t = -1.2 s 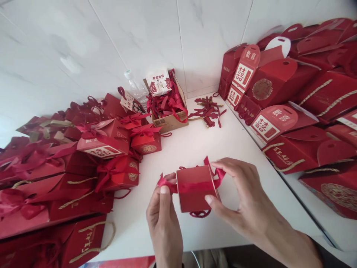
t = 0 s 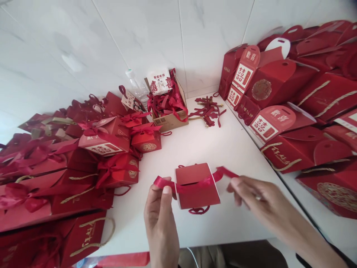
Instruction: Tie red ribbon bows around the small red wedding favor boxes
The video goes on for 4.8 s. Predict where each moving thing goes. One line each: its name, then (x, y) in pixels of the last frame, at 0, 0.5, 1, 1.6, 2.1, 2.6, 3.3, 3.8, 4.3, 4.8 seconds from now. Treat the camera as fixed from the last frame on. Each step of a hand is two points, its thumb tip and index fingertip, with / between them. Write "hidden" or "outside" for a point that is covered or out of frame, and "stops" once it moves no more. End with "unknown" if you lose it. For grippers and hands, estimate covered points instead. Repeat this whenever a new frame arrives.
small red favor box: (197, 187) (197, 187) (207, 198) (208, 193) (208, 193) (208, 192) (215, 188) (216, 191) stops
red satin ribbon: (196, 185) (198, 178) (195, 164) (188, 176) (191, 179) (197, 178) (211, 181) (205, 186) (212, 184) (212, 189)
left hand: (166, 187)/(167, 182) (175, 178)/(184, 179) (200, 176)/(205, 182) (201, 179)/(206, 178) (193, 176)/(192, 177) (195, 177)/(196, 176) (186, 189)/(186, 194) (152, 188)/(157, 173) (160, 184)/(170, 191) (174, 200)/(174, 198)
right hand: (230, 177)/(236, 193) (220, 162)/(216, 172) (198, 168)/(197, 171) (208, 168)/(206, 178) (200, 177)/(200, 180) (208, 168)/(209, 171) (235, 158)/(257, 175) (247, 170)/(251, 184) (246, 155)/(240, 164) (249, 168)/(248, 166)

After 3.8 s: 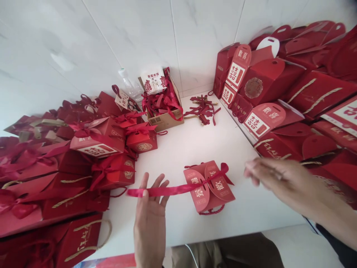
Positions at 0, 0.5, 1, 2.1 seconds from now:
red satin ribbon: (201, 184) (207, 182) (207, 187) (208, 185)
left hand: (148, 188)/(153, 174) (155, 184)/(166, 190) (170, 199)/(170, 198) (199, 181)/(203, 181)
right hand: (240, 166)/(244, 180) (238, 153)/(233, 161) (242, 164)/(242, 163) (214, 183)/(209, 180)

